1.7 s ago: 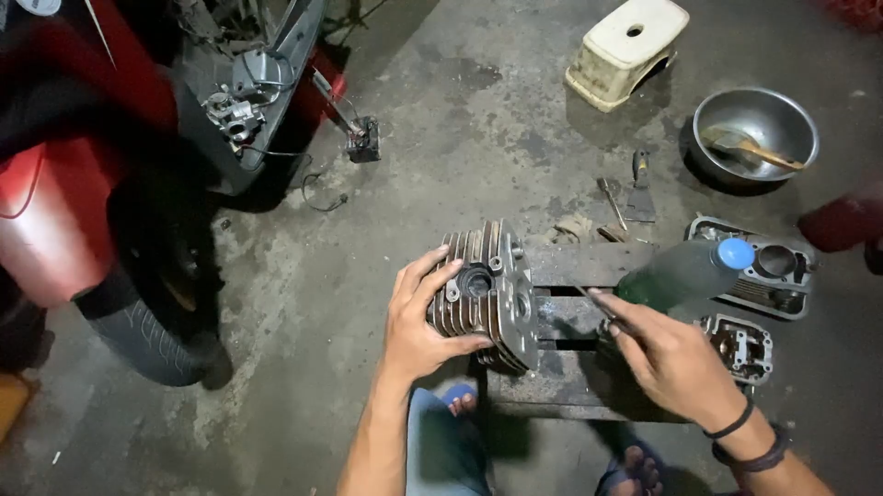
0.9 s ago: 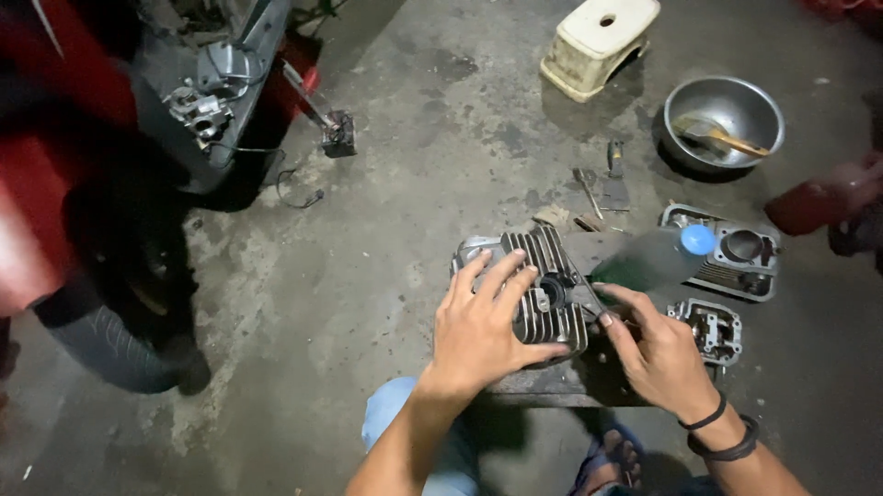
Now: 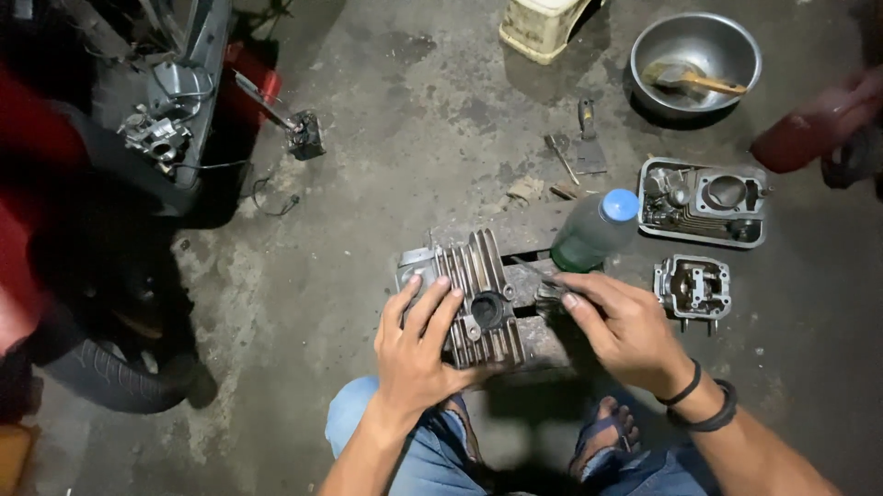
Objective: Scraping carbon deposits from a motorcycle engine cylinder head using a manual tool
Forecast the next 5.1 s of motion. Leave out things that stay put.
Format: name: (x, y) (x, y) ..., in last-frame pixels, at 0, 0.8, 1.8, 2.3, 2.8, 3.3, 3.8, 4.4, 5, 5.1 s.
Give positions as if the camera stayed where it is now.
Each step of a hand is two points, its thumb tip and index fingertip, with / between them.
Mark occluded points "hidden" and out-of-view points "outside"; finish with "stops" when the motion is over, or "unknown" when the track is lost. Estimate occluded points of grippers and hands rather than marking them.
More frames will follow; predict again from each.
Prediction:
finned metal cylinder head: (462, 303) (463, 321) (440, 327) (437, 334) (438, 337) (434, 335) (429, 304) (433, 268) stops
T-handle metal scraping tool: (557, 285) (533, 308) (523, 335) (511, 340) (509, 348) (505, 346) (503, 324) (509, 294) (519, 276) (518, 276)
left hand: (503, 352)/(459, 291) (505, 375)/(465, 331) (488, 385)/(415, 351) (470, 375)/(428, 365) (487, 390)/(417, 365) (483, 392)/(403, 359) (478, 355)/(386, 304) (457, 274)/(391, 227) (479, 296)/(418, 239) (478, 294)/(413, 234)
right hand: (574, 305)/(559, 280) (543, 328)/(534, 303) (511, 387)/(503, 330) (514, 391)/(503, 335) (507, 398)/(503, 339) (495, 397)/(491, 339) (520, 329)/(484, 316) (518, 298)/(500, 295) (492, 306)/(497, 272) (490, 307)/(496, 271)

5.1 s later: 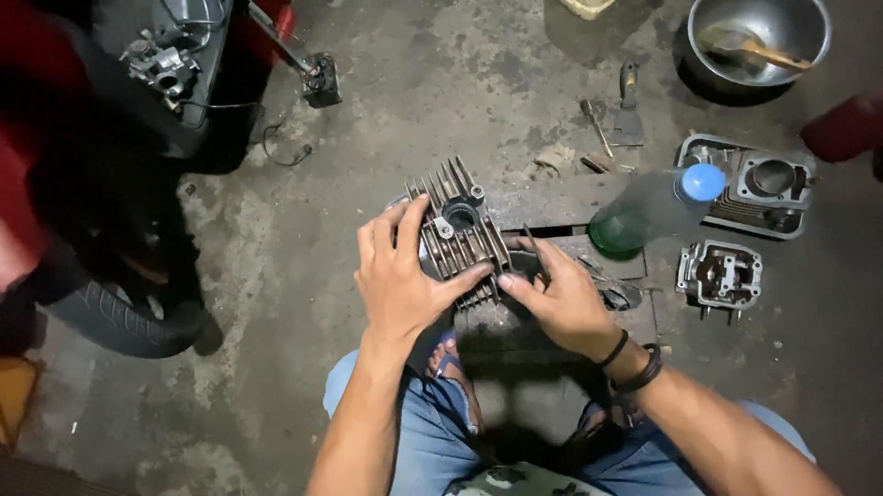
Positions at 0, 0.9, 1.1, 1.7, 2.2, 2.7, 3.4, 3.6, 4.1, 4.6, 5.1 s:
T-handle metal scraping tool: (535, 254) (525, 266) (527, 277) (579, 269) (652, 294) (702, 314) (536, 316) (542, 326) (530, 341) (528, 331) (527, 340)
left hand: (491, 269)/(426, 199) (434, 235)/(401, 187) (439, 239)/(427, 199) (426, 239)/(436, 199) (433, 247)/(444, 206) (440, 253)/(453, 218) (437, 243)/(455, 213) (435, 243)/(455, 214) (442, 251)/(453, 219) (438, 253)/(451, 224) (439, 256)/(452, 228)
right hand: (503, 283)/(512, 245) (499, 286)/(506, 237) (496, 300)/(504, 248) (593, 283)/(571, 249) (694, 307)/(689, 273) (672, 253)/(676, 239) (488, 279)/(494, 271) (493, 275)/(498, 267) (520, 291)/(494, 266) stops

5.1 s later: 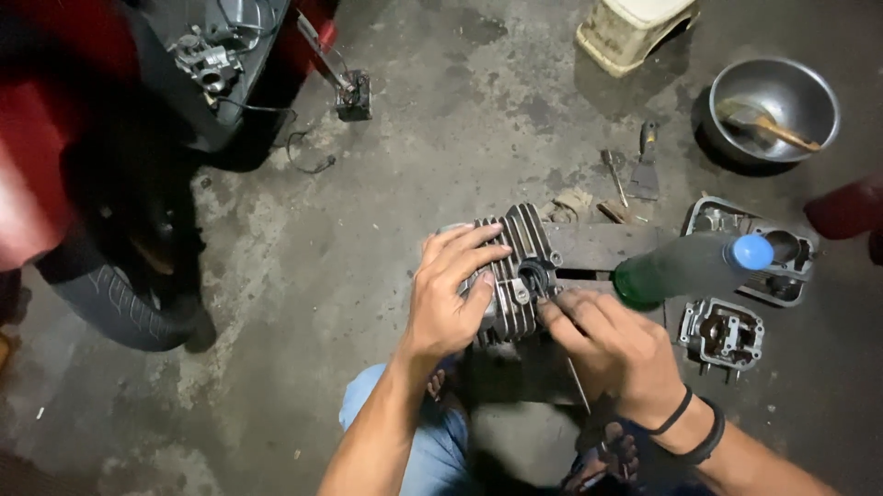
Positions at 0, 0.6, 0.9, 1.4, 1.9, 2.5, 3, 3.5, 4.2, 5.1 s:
T-handle metal scraping tool: (574, 372) (576, 375) (574, 375) (587, 374) (573, 374) (581, 375) (617, 382) (599, 359) (584, 360) (583, 371)
right hand: (565, 322)/(544, 300) (570, 327)/(545, 305) (569, 327)/(545, 303) (571, 330)/(552, 307) (569, 325)/(544, 301) (568, 321)/(551, 296) (581, 341)/(570, 317) (565, 325)/(560, 306) (566, 325)/(564, 320) (564, 339)/(566, 327)

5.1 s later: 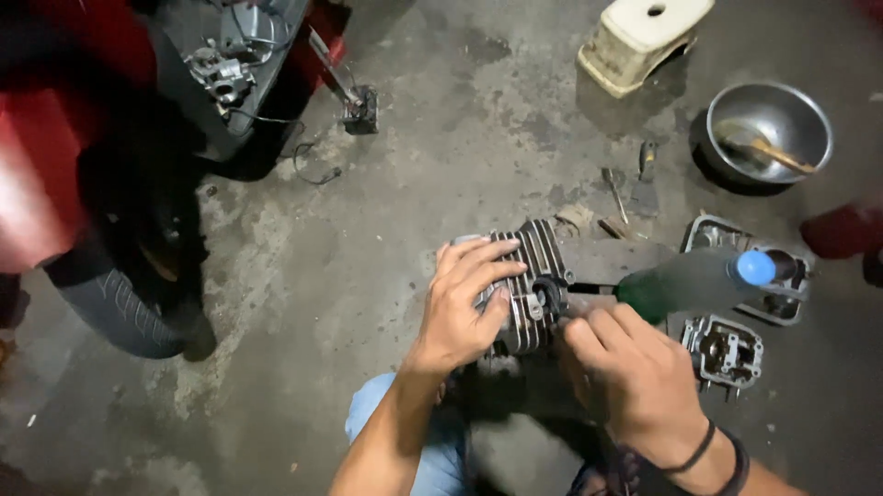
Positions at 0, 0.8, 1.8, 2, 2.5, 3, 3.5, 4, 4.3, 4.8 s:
finned metal cylinder head: (510, 288) (530, 307) (537, 311) stops
T-handle metal scraping tool: (588, 378) (687, 341) (671, 404) (657, 411) (642, 397) (632, 394) (644, 384) (637, 376) (640, 381) (672, 386)
left hand: (502, 296)/(520, 271) (516, 322)/(543, 305) (524, 334)/(551, 317) stops
right hand: (569, 346)/(572, 334) (618, 321)/(630, 333) (605, 358)/(603, 356) (596, 361)/(597, 353) (589, 352)/(595, 351) (584, 347)/(592, 341) (602, 339)/(607, 319) (586, 342)/(593, 341) (595, 339)/(607, 330) (604, 347)/(608, 347)

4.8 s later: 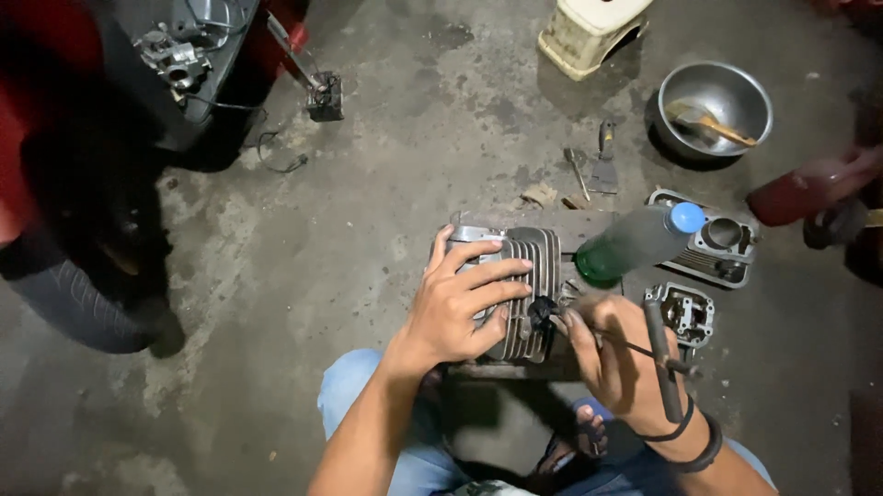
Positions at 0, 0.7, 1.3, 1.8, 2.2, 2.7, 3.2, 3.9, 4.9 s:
finned metal cylinder head: (508, 293) (511, 295) (509, 295) (508, 295) (505, 292) (504, 294) (495, 294) (496, 293) (491, 287)
T-handle metal scraping tool: (635, 349) (605, 347) (600, 343) (595, 351) (625, 362) (602, 332) (592, 340) (588, 345) (620, 343)
left hand: (502, 313)/(526, 295) (504, 314)/(528, 296) (501, 313)/(527, 297) (502, 316)/(525, 296) (495, 312)/(520, 294) (493, 317)/(518, 295) (487, 317)/(510, 297) (485, 321)/(505, 301) (473, 303)/(486, 282)
right hand: (572, 317)/(576, 317) (560, 316)/(563, 316) (557, 315)/(566, 320) (552, 319)/(565, 329) (566, 330)/(573, 335) (552, 318)/(568, 319) (542, 323)/(556, 324) (549, 317)/(568, 335) (569, 314)/(581, 318)

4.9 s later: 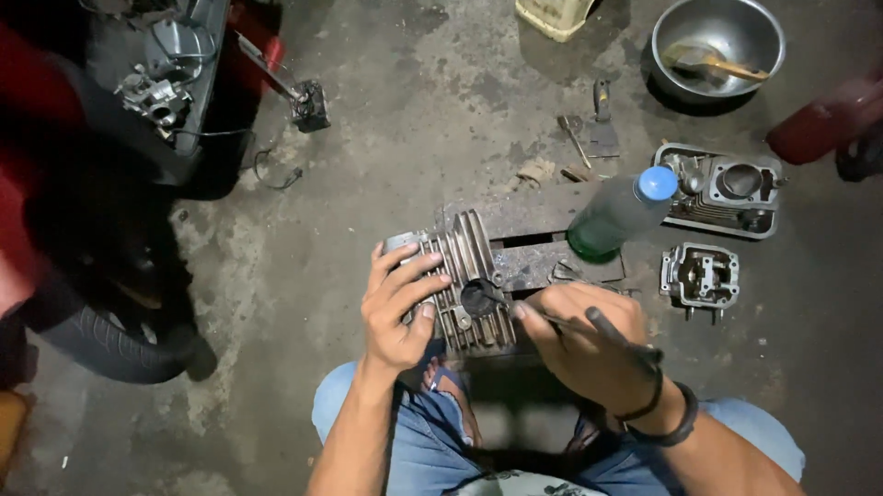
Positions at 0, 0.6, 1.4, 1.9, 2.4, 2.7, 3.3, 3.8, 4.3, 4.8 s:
finned metal cylinder head: (454, 287) (444, 279) (440, 277) (442, 279) (442, 279) (447, 269) (446, 266) (438, 268) (426, 268) (426, 265)
T-handle metal scraping tool: (579, 332) (550, 327) (533, 309) (528, 310) (532, 306) (611, 331) (602, 325) (544, 311) (512, 323) (501, 332)
left hand: (436, 306)/(449, 283) (421, 297)/(440, 270) (421, 292)/(440, 266) (426, 297)/(443, 271) (422, 294)/(443, 268) (416, 275)/(430, 250) (415, 278)/(422, 254) (408, 265)/(422, 243) (402, 276)/(412, 246) (401, 282)/(411, 250)
right hand: (524, 308)/(538, 310) (495, 291)/(517, 313) (487, 279)/(504, 300) (487, 282)/(508, 302) (489, 277)/(511, 300) (534, 284)/(542, 308) (543, 292)/(550, 292) (480, 277)/(504, 285) (474, 279)/(476, 285) (480, 290)/(464, 285)

